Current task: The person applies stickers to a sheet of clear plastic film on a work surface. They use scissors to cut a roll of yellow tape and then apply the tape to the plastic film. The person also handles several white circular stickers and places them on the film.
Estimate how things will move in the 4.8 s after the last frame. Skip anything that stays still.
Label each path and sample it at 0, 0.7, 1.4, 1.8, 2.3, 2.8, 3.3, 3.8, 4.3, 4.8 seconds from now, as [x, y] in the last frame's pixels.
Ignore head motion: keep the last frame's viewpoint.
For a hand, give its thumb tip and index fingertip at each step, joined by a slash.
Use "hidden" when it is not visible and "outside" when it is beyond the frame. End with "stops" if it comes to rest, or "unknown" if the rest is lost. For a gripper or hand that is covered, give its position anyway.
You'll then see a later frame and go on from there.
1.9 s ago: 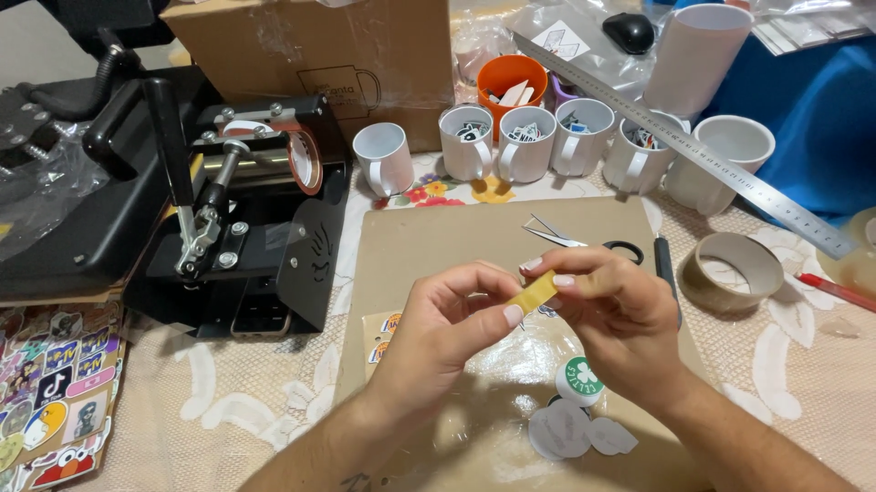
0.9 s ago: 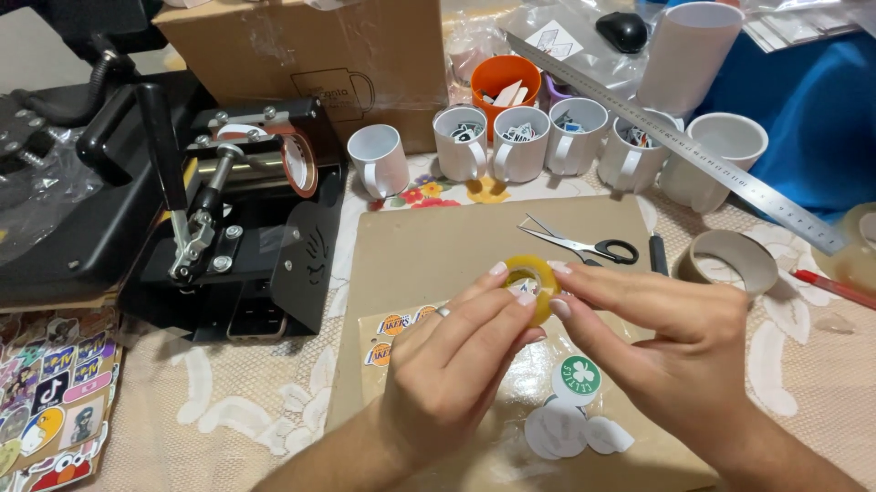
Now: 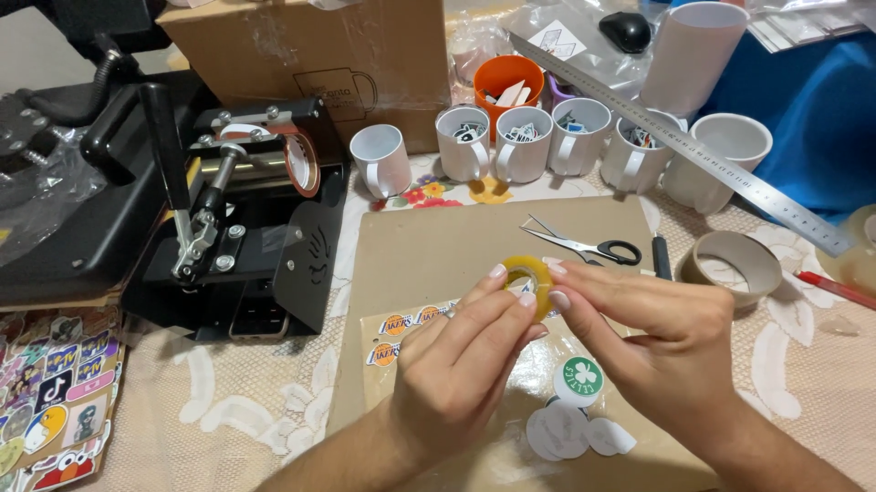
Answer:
small yellow tape roll: [526, 286] [527, 284] [527, 286] [538, 304] [535, 322] [538, 324] [539, 325] [536, 324] [538, 326] [539, 338]
left hand: [532, 327]/[526, 306] [533, 327]/[530, 306] [535, 326]/[532, 305] [514, 321]/[526, 288] [519, 320]/[543, 299] [523, 318]/[547, 302] [526, 316]/[549, 301] [525, 315]/[544, 301] [526, 317]/[546, 301] [520, 337]/[542, 312]
right hand: [559, 294]/[554, 281] [554, 300]/[554, 272] [554, 300]/[554, 274] [568, 305]/[584, 293] [600, 344]/[562, 328] [570, 351]/[563, 329] [571, 348]/[565, 330] [569, 346]/[564, 336] [574, 348]/[563, 342] [559, 348]/[568, 330]

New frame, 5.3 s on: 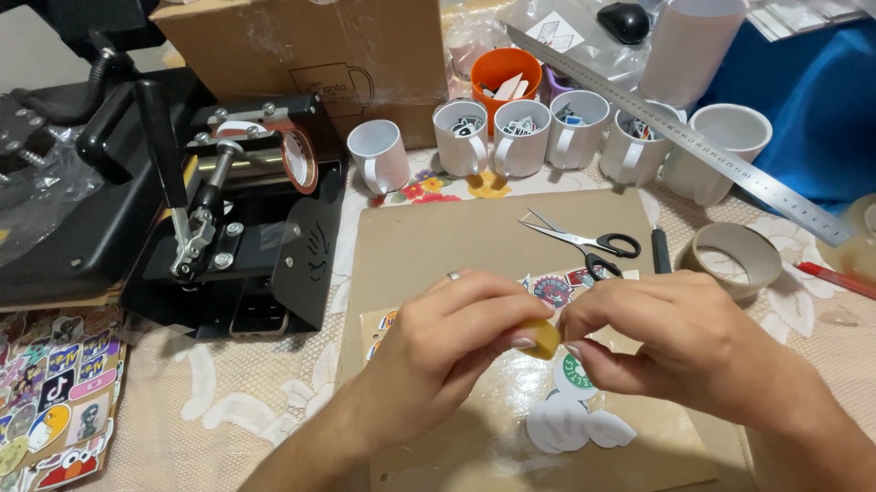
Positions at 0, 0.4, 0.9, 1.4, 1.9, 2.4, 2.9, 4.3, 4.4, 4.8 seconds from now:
small yellow tape roll: [539, 338] [536, 302] [561, 283] [555, 286] [548, 287] [547, 288] [564, 280] [542, 276] [538, 277] [553, 273]
left hand: [521, 334]/[546, 311] [503, 309]/[522, 286] [501, 296]/[511, 276] [505, 308]/[507, 292] [512, 300]/[506, 288] [498, 290]/[509, 291] [505, 295]/[495, 235] [503, 273]/[499, 277] [499, 267]/[496, 276] [487, 265]/[480, 284]
right hand: [571, 339]/[579, 336] [557, 338]/[542, 306] [540, 317]/[563, 295] [536, 320]/[555, 303] [537, 327]/[551, 299] [528, 329]/[542, 300] [549, 320]/[571, 288] [532, 324]/[543, 283] [532, 328]/[546, 287] [534, 312]/[570, 293]

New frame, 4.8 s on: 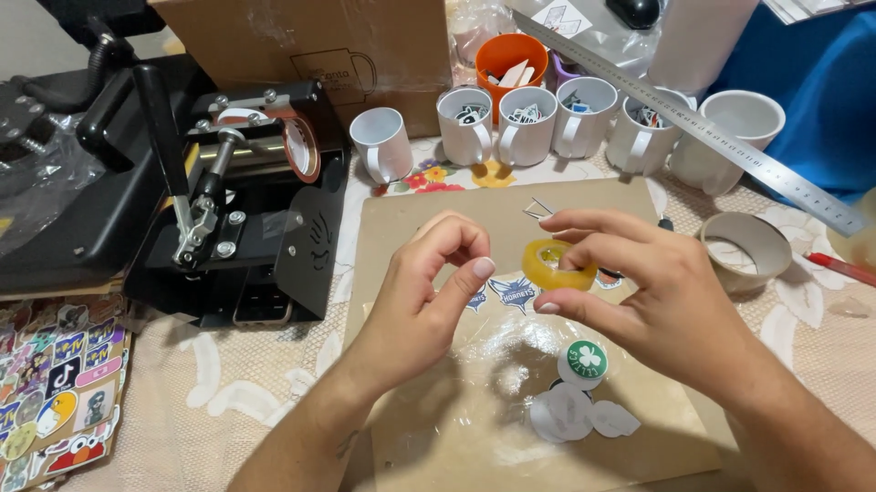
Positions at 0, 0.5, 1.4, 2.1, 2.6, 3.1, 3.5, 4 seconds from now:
small yellow tape roll: [558, 265] [579, 261] [573, 283] [564, 283] [562, 279] [560, 269] [538, 264] [478, 355]
left hand: [490, 257]/[483, 276] [472, 251]/[467, 257] [489, 242]/[536, 236] [512, 289]/[521, 267] [511, 274]/[514, 266] [501, 261]/[510, 261] [471, 242]/[484, 245] [447, 366]/[463, 349]
right hand: [538, 305]/[575, 286] [547, 298]/[592, 286] [591, 322]/[576, 300] [587, 324]/[570, 298] [581, 320]/[568, 292] [574, 310]/[567, 280] [530, 302]/[543, 292] [479, 393]/[477, 320]

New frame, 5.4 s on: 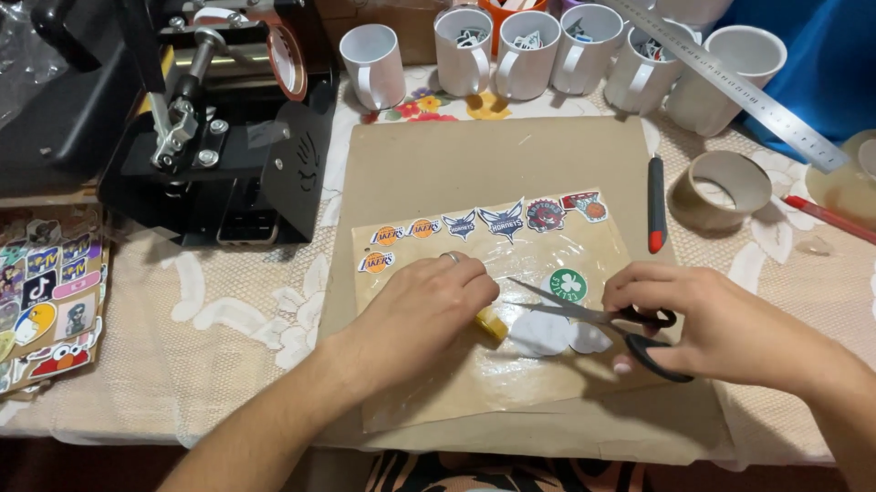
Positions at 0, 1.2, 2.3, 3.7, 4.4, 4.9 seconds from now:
small yellow tape roll: [490, 324] [490, 319] [483, 299] [487, 287] [459, 279] [428, 257]
black-handled scissors: [602, 317] [589, 324] [625, 252] [525, 322] [678, 245] [742, 203]
brown cardboard tape roll: [720, 191] [720, 191] [720, 191] [720, 191] [720, 191] [710, 172]
left hand: [464, 315]/[472, 305] [492, 308]/[522, 250] [484, 272]/[469, 200] [460, 260]/[411, 198] [443, 248]/[403, 199] [415, 242]/[358, 189]
right hand: [614, 371]/[611, 332] [599, 361]/[592, 330] [610, 272]/[624, 246] [485, 317]/[500, 323] [629, 244]/[648, 213] [716, 221]/[729, 205]

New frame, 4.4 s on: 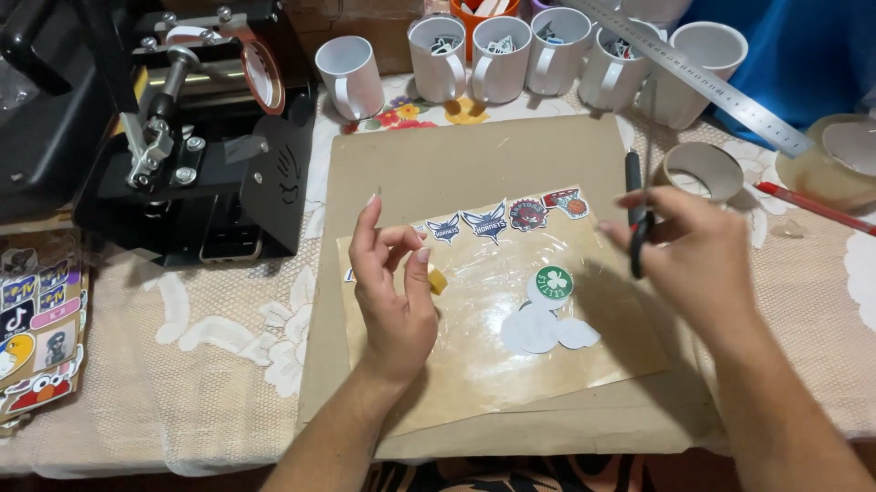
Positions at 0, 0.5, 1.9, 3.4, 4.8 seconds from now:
small yellow tape roll: [435, 280] [403, 261] [428, 281] [432, 282] [423, 274]
black-handled scissors: [639, 232] [704, 190] [534, 266] [533, 264] [546, 257]
brown cardboard tape roll: [698, 179] [672, 162] [446, 155] stops
left hand: [418, 251]/[374, 205] [389, 246]/[329, 197] [427, 247]/[415, 186] [430, 254]/[413, 185] [422, 250]/[367, 170]
right hand: [600, 236]/[617, 205] [683, 209]/[694, 193] [547, 310]/[546, 287] [553, 306]/[545, 284] [564, 305]/[557, 273]

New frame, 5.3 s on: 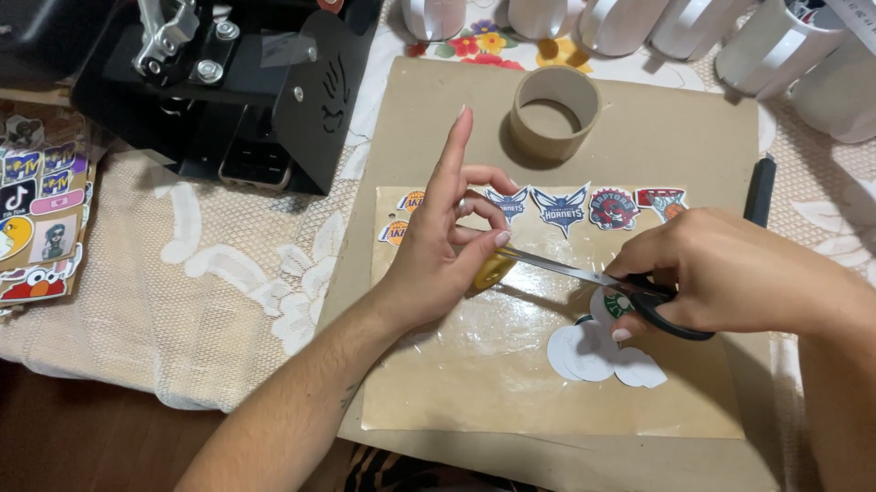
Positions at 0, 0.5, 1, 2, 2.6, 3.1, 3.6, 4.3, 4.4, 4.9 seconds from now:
small yellow tape roll: [493, 269] [497, 258] [504, 253] [506, 248] [527, 268] [519, 269] [528, 277] [598, 169] [599, 166] [607, 161]
black-handled scissors: [619, 284] [616, 279] [627, 271] [666, 193] stops
left hand: [503, 234]/[463, 115] [497, 229]/[457, 117] [501, 234]/[452, 109] [497, 232]/[418, 102] [508, 238]/[391, 126] [521, 247]/[402, 131] [524, 255]/[425, 140] [483, 232]/[363, 133] [483, 233]/[361, 133] [479, 236]/[355, 134]
right hand: [613, 332]/[664, 304] [625, 312]/[626, 306] [644, 300]/[621, 295] [696, 219]/[683, 194] [514, 284]/[518, 227] [530, 256]/[526, 231] [526, 263]/[524, 267] [605, 133]/[604, 146] [599, 130]/[599, 144] [600, 122]/[622, 144]

